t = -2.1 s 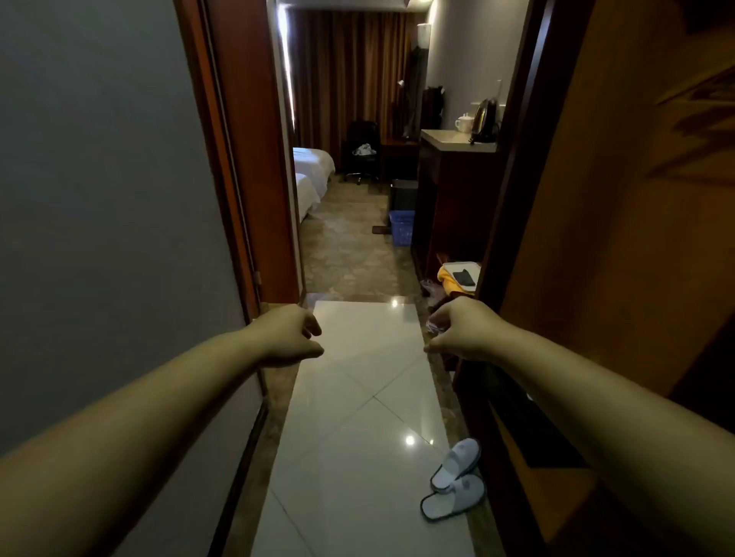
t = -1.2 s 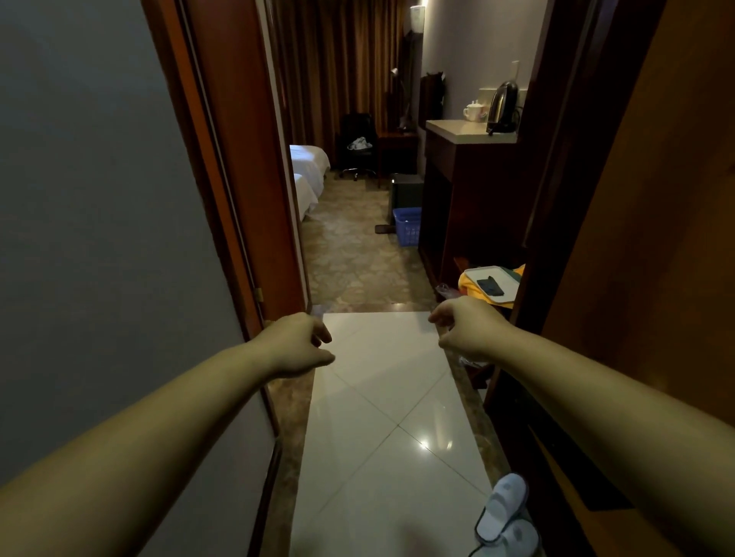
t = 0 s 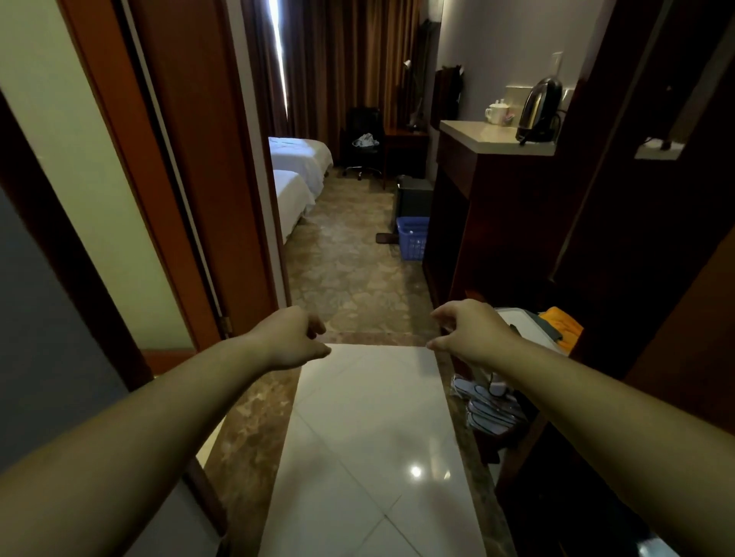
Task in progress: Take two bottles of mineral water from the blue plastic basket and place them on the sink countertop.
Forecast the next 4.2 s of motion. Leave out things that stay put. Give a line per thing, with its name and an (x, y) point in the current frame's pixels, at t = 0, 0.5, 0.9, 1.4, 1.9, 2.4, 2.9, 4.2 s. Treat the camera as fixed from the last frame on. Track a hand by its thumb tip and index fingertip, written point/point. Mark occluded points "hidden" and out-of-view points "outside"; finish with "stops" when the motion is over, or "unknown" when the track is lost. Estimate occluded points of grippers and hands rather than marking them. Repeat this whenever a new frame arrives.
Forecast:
left hand: (330, 348)/(324, 326) (303, 276)/(303, 266) (309, 261)/(310, 250) (338, 232)/(334, 227) (351, 219)/(348, 215) (337, 198)/(337, 195) (337, 191)/(338, 189) (357, 171)/(356, 169)
right hand: (423, 344)/(430, 309) (373, 276)/(382, 254) (373, 257)/(379, 239) (389, 228)/(393, 217) (396, 219)/(398, 210) (377, 196)/(382, 190) (371, 187)/(375, 181) (385, 171)/(387, 166)

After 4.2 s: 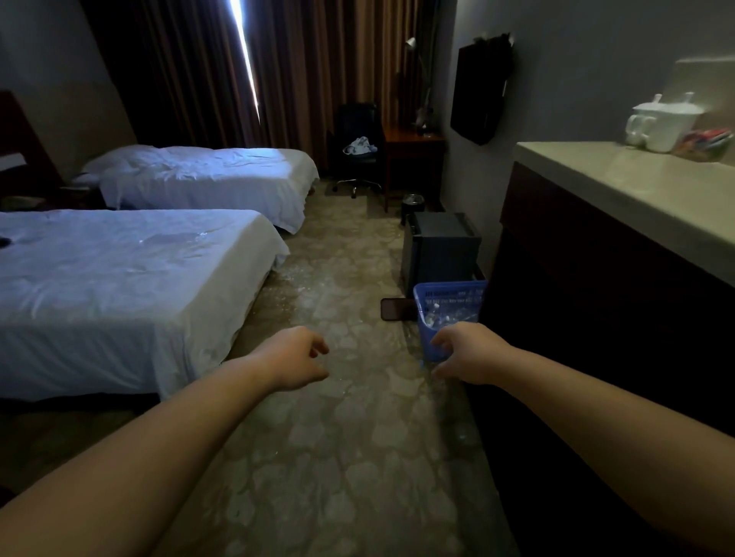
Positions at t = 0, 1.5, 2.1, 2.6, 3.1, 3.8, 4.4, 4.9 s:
left hand: (329, 370)/(328, 347) (341, 234)/(340, 228) (360, 223)/(357, 214) (339, 202)/(338, 198) (338, 195)/(338, 181) (374, 185)/(375, 183) (423, 184)/(427, 184) (448, 184)/(455, 185)
right hand: (429, 374)/(431, 339) (391, 232)/(391, 219) (411, 217)/(410, 206) (387, 200)/(387, 195) (378, 198)/(379, 195) (406, 189)/(409, 188) (454, 194)/(461, 193) (464, 199)/(471, 201)

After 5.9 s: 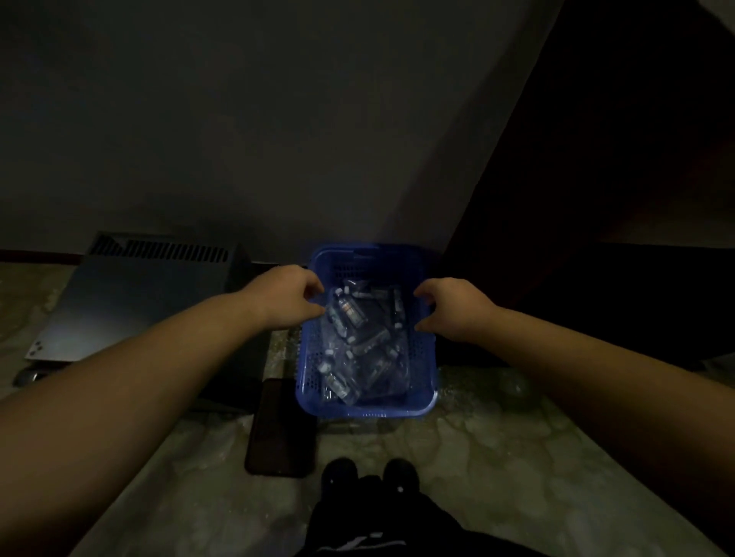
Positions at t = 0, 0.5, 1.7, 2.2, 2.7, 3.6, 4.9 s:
clear water bottle with white cap: (338, 382) (338, 382) (342, 370) (347, 370) (377, 265) hidden outside
clear water bottle with white cap: (380, 369) (380, 369) hidden (382, 366) (415, 277) hidden outside
left hand: (326, 307)/(321, 289) (332, 351)/(327, 349) (351, 379)/(335, 375) (356, 373)/(341, 363) (386, 274)/(378, 252) unknown
right hand: (414, 326)/(414, 291) (381, 355)/(383, 338) unknown

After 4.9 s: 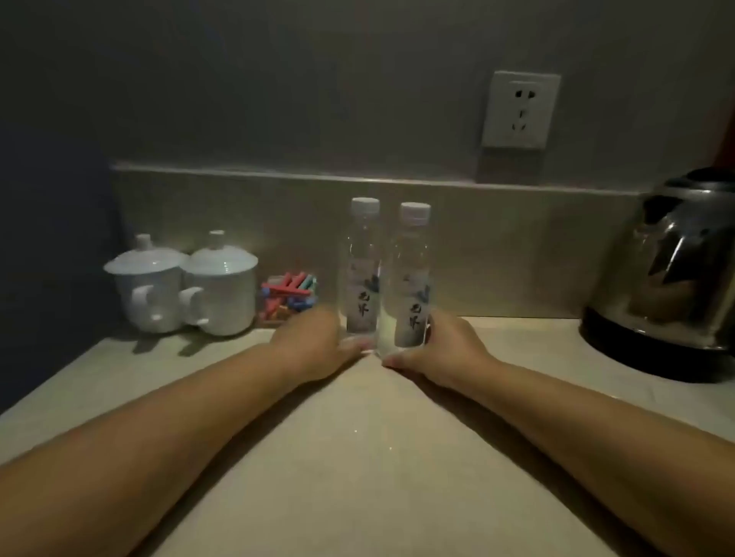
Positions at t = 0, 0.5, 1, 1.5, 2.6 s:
clear water bottle with white cap: (362, 276) (346, 262) (341, 262) (341, 264) hidden
clear water bottle with white cap: (408, 281) (390, 264) (385, 263) (386, 265) hidden
left hand: (376, 340)/(344, 345) (354, 321)/(330, 324) (338, 322)/(322, 320) (345, 352)/(326, 341) unknown
right hand: (374, 359)/(391, 321) (362, 330)/(383, 303) (359, 324)/(384, 303) (375, 339)/(388, 317) unknown

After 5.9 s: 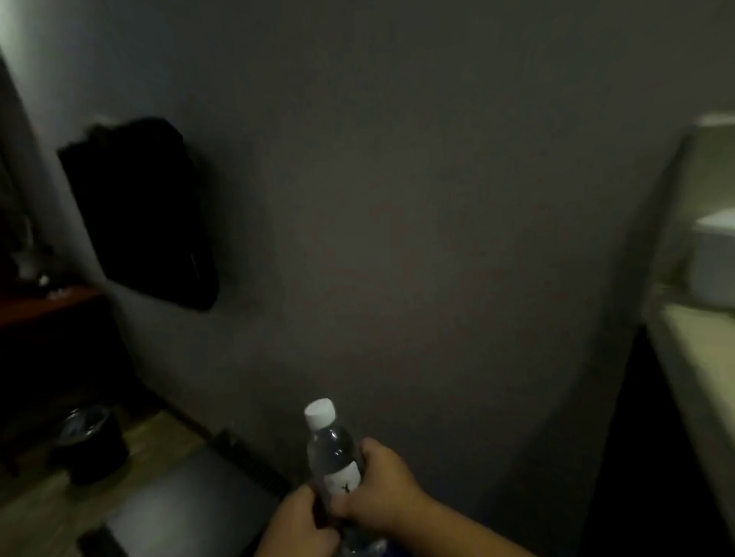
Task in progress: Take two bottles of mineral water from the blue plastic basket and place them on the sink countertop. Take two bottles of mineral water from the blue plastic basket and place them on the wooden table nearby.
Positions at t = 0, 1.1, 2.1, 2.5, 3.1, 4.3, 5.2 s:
clear water bottle with white cap: (338, 471) outside outside outside outside hidden hidden
left hand: (345, 491)/(342, 463) outside outside outside outside outside outside
right hand: (323, 510)/(340, 473) outside outside outside outside outside outside

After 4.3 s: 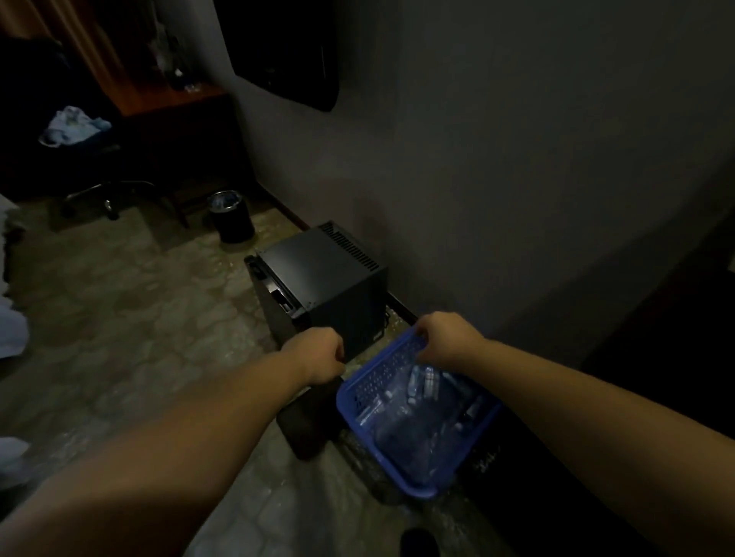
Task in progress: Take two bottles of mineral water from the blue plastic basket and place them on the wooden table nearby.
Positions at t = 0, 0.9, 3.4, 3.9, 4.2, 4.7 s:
clear water bottle with white cap: (371, 412) (371, 412) (396, 391) (398, 332) (375, 250) (216, 247)
clear water bottle with white cap: (412, 385) (412, 385) (416, 391) (422, 357) (411, 270) (275, 257)
left hand: (342, 366)/(340, 362) (379, 304)/(376, 303) (395, 405)/(389, 389) (399, 351)/(398, 329) (379, 278)/(384, 250) (246, 251)/(248, 241)
right hand: (418, 356)/(413, 336) (431, 330)/(437, 328) (411, 396)/(413, 400) (418, 347)/(426, 347) (401, 236)/(408, 234) (228, 225)/(246, 225)

